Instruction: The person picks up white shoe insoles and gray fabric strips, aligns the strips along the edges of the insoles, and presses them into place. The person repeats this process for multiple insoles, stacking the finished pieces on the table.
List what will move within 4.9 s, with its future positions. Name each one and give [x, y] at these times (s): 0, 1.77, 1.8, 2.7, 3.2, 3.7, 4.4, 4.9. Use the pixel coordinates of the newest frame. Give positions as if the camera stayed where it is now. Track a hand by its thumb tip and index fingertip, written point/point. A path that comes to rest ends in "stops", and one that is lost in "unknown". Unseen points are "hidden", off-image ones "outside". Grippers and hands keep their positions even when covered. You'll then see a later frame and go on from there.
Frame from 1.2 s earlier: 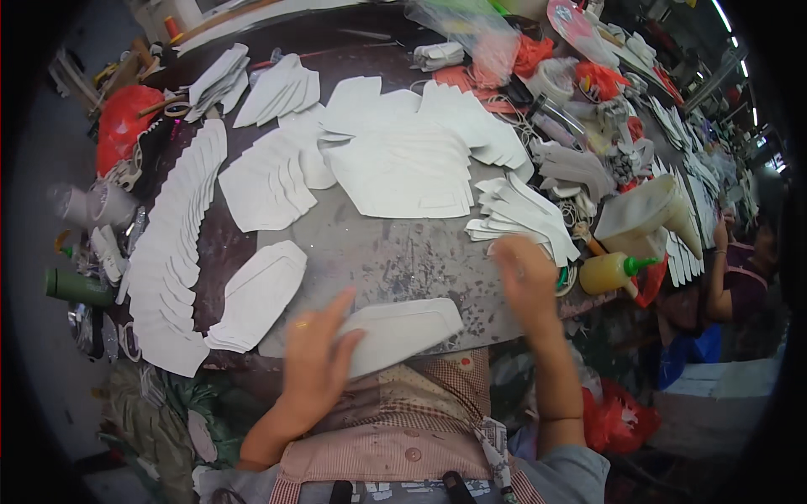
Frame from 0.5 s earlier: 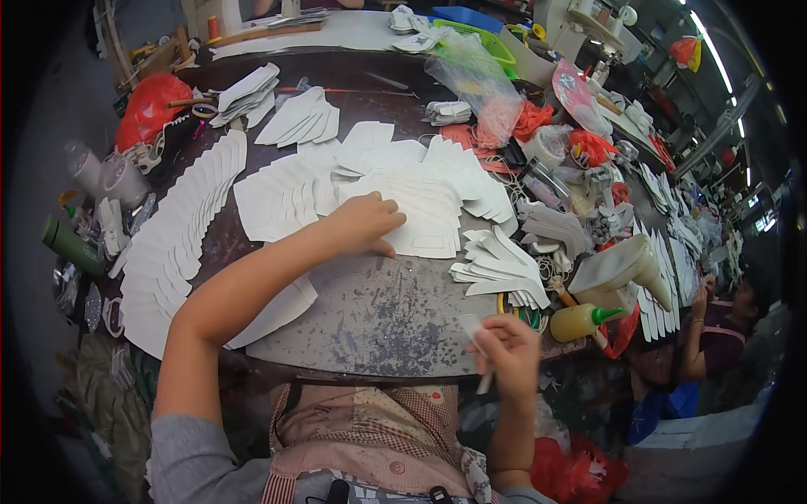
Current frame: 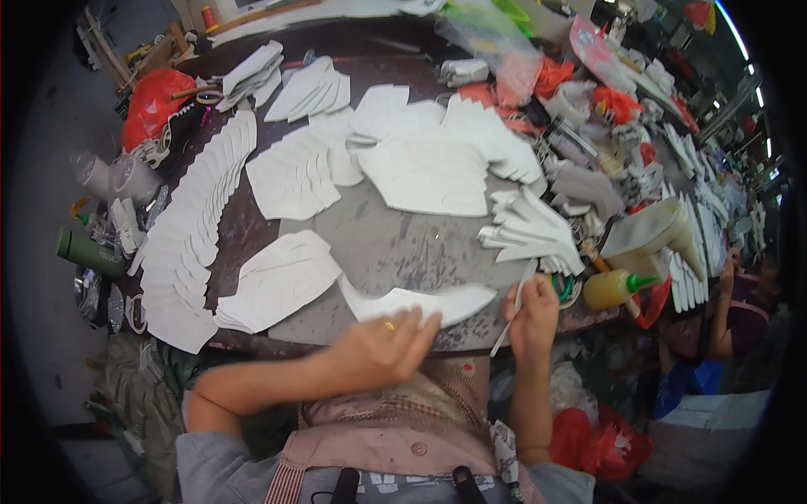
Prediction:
white shoe insole: [422, 305] [424, 325] [425, 325] [416, 322] [295, 268] [288, 276] stops
white shoe insole: [426, 181] [426, 181] [426, 181] [426, 181] [426, 181] [446, 184] [434, 339] [416, 332]
gray fabric strip: [514, 306] [455, 302] [455, 302] [450, 302] [312, 237] hidden hidden hidden
gray fabric strip: hidden hidden hidden hidden hidden [495, 315] [519, 297] [428, 301]
left hand: [409, 337]/[430, 314] [428, 375]/[412, 305] [429, 374]/[412, 304] [411, 321]/[421, 269] [272, 278]/[260, 219] [426, 195]/[431, 163] [412, 327]/[414, 294] [408, 373]/[410, 331]
right hand: [526, 281]/[523, 279] [466, 300]/[474, 308] [465, 300]/[474, 309] [471, 331]/[476, 321] [526, 264]/[526, 251] [490, 288]/[494, 281] [539, 276]/[531, 273] [412, 294]/[422, 298]

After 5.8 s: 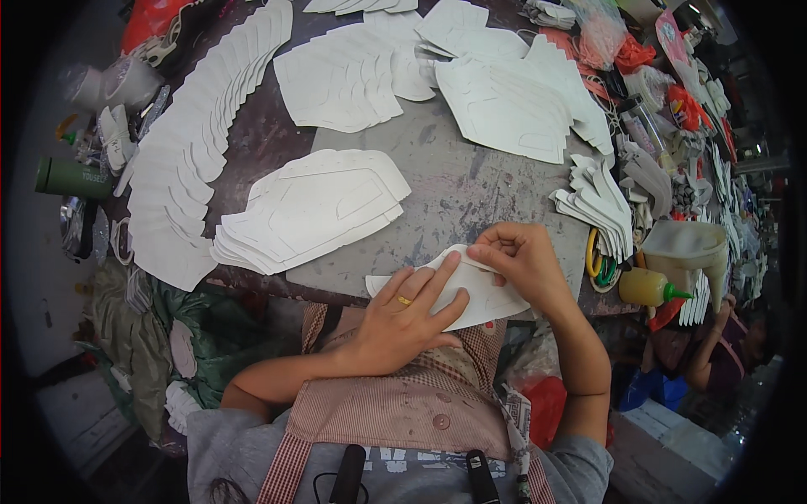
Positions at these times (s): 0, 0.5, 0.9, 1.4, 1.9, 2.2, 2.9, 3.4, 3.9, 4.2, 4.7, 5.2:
white shoe insole: [456, 292] [459, 287] [447, 280] [444, 283] [467, 288] [343, 213] [336, 216] stops
white shoe insole: [504, 116] [504, 116] [504, 116] [504, 116] [504, 116] [504, 116] [504, 116] [575, 85] [470, 271] stops
gray fabric strip: [479, 261] [502, 262] [503, 260] [508, 262] [503, 266] [385, 172] hidden hidden hidden hidden hidden hidden
gray fabric strip: hidden hidden hidden hidden hidden hidden [593, 312] [553, 292] [498, 248] [484, 246] [489, 246] [495, 248]
left hand: [452, 346]/[461, 295] [444, 362]/[451, 292] [496, 357]/[506, 275] [499, 346]/[523, 276] [455, 294]/[445, 255] [308, 214]/[283, 143] [518, 186]/[537, 140] [520, 111]/[539, 98] [459, 318]/[467, 275] [462, 329]/[468, 277] [467, 332]/[467, 278] [468, 334]/[469, 276]
right hand: [472, 253]/[479, 256] [517, 258]/[525, 268] [516, 264]/[527, 264] [525, 297]/[537, 291] [557, 263]/[561, 252] [587, 204]/[594, 190] [609, 296]/[608, 289] [574, 259]/[567, 253] [501, 241]/[499, 243] [471, 233]/[475, 238] [474, 232]/[477, 240] [502, 253]/[503, 253]

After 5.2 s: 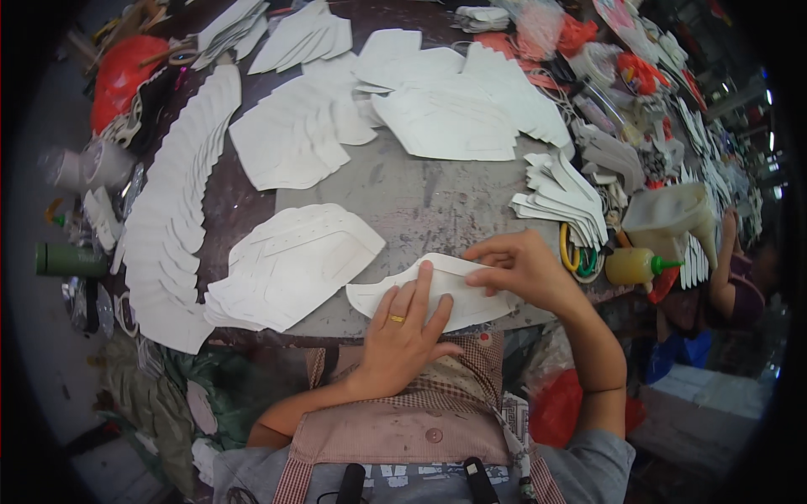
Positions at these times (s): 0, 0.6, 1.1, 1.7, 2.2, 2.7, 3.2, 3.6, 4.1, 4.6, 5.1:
white shoe insole: [439, 294] [445, 292] [423, 293] [444, 291] [310, 252] stops
white shoe insole: [448, 126] [448, 126] [448, 126] [448, 126] [448, 126] [448, 126] [473, 114] [443, 292] stops
gray fabric strip: [464, 267] [479, 269] [481, 269] [477, 268] [342, 207] hidden hidden hidden hidden hidden hidden
gray fabric strip: hidden hidden hidden hidden hidden [625, 274] [539, 280] [529, 270] [464, 262] stops
left hand: [457, 351]/[445, 298] [464, 346]/[439, 265] [484, 356]/[494, 281] [432, 302]/[439, 245] [270, 246]/[243, 177] [514, 218]/[541, 195] [438, 135]/[449, 115] [441, 351]/[448, 319] [456, 347]/[442, 294] unknown
right hand: [470, 271]/[472, 270] [493, 271]/[501, 276] [516, 299]/[521, 302] [503, 309]/[506, 305] [563, 206]/[562, 190] [628, 277]/[634, 272] [547, 257]/[541, 253] [529, 257]/[522, 258] [454, 254]/[458, 259] [457, 254]/[460, 258] [469, 263]/[470, 264]

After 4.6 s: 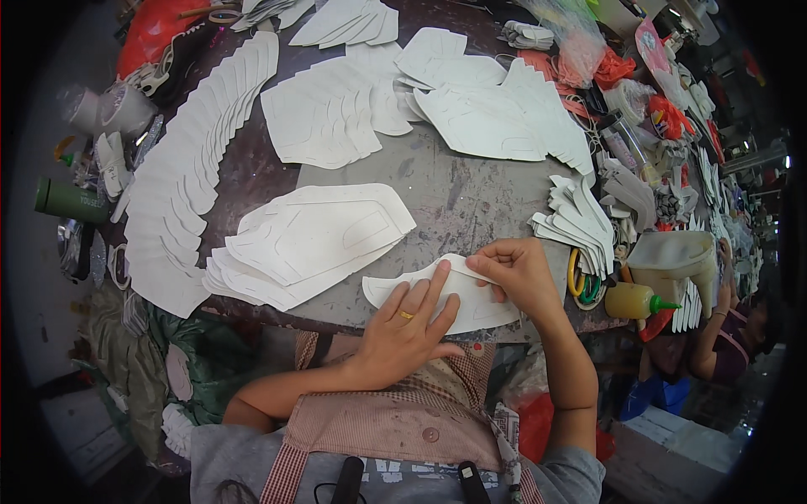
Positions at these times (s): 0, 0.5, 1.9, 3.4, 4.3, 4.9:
white shoe insole: [449, 297] [451, 297] [437, 291] [252, 216] stops
white shoe insole: [479, 125] [479, 125] [479, 125] [479, 125] [437, 294] [434, 295]
gray fabric strip: [477, 270] [476, 270] [494, 274] hidden hidden hidden
right hand: [471, 261]/[472, 266] [483, 272]/[482, 273] [515, 308]/[527, 305] [547, 257]/[548, 258] [574, 230]/[576, 219] [614, 254]/[613, 242]

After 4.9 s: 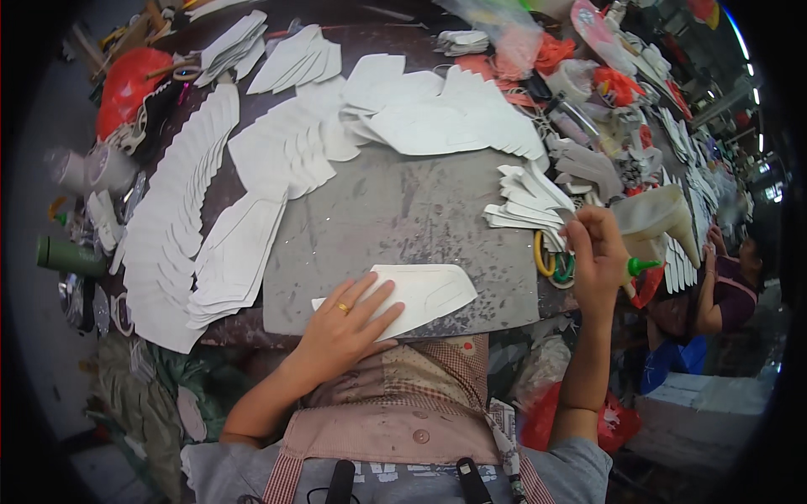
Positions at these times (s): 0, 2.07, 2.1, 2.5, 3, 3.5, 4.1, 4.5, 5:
white shoe insole: [406, 297] [393, 300] [393, 299] [391, 302] [412, 300] [247, 252] stops
white shoe insole: [429, 129] [429, 129] [429, 129] [429, 129] [429, 129] [429, 129] [433, 127] [399, 303] [394, 304]
gray fabric strip: [570, 229] [443, 272] [443, 272] [442, 273] [438, 272] hidden hidden hidden hidden
gray fabric strip: hidden hidden hidden hidden hidden [547, 202] [504, 283] [519, 288] [414, 276]
left hand: [389, 344]/[397, 310] [456, 347]/[449, 285] [457, 350]/[450, 288] [458, 351]/[462, 284] [375, 316]/[366, 260] [348, 219]/[343, 161] [414, 154]/[428, 130] [378, 344]/[394, 317] [399, 337]/[397, 301]
right hand: [572, 224]/[569, 214] [462, 275]/[470, 276] [467, 278]/[474, 280] [475, 304]/[480, 303] [488, 267]/[487, 259] [550, 212]/[554, 203] [508, 262]/[508, 262] [530, 258]/[530, 255] [403, 270]/[411, 276]

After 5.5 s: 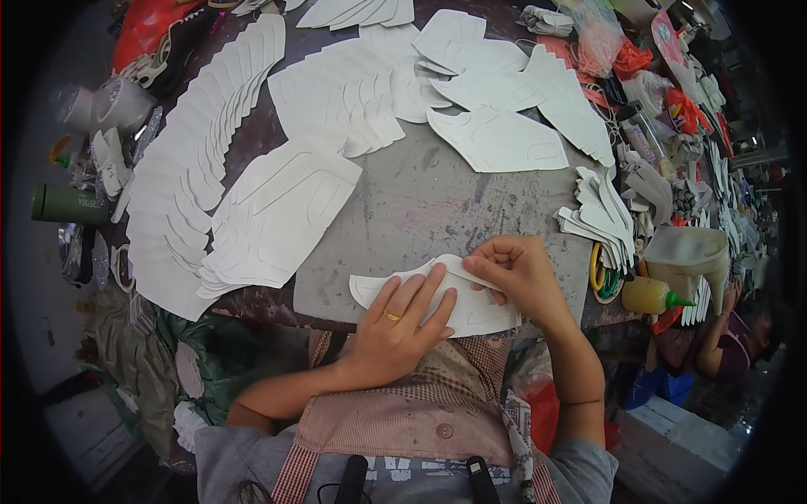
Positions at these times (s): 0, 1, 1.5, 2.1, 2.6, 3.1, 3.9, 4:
white shoe insole: [444, 299] [466, 297] [438, 296] [475, 305] [282, 226] stops
white shoe insole: [499, 140] [499, 140] [499, 140] [499, 140] [499, 140] [522, 201] [461, 309] [462, 308]
gray fabric strip: [472, 271] [487, 274] [488, 275] [497, 281] hidden hidden hidden hidden
gray fabric strip: hidden hidden hidden hidden [623, 237] [561, 305] [484, 274] [484, 275]
left hand: [445, 331]/[448, 293] [469, 342]/[453, 270] [483, 357]/[511, 297] [405, 292]/[413, 247] [412, 230]/[425, 174] [483, 224]/[516, 200] [453, 363]/[436, 315] [456, 364]/[437, 317]
right hand: [467, 262]/[471, 271] [504, 280]/[515, 285] [518, 317]/[524, 318] [547, 271]/[551, 260] [618, 241]/[622, 235] [583, 278]/[574, 278] [473, 269]/[477, 271] [473, 269]/[477, 271]

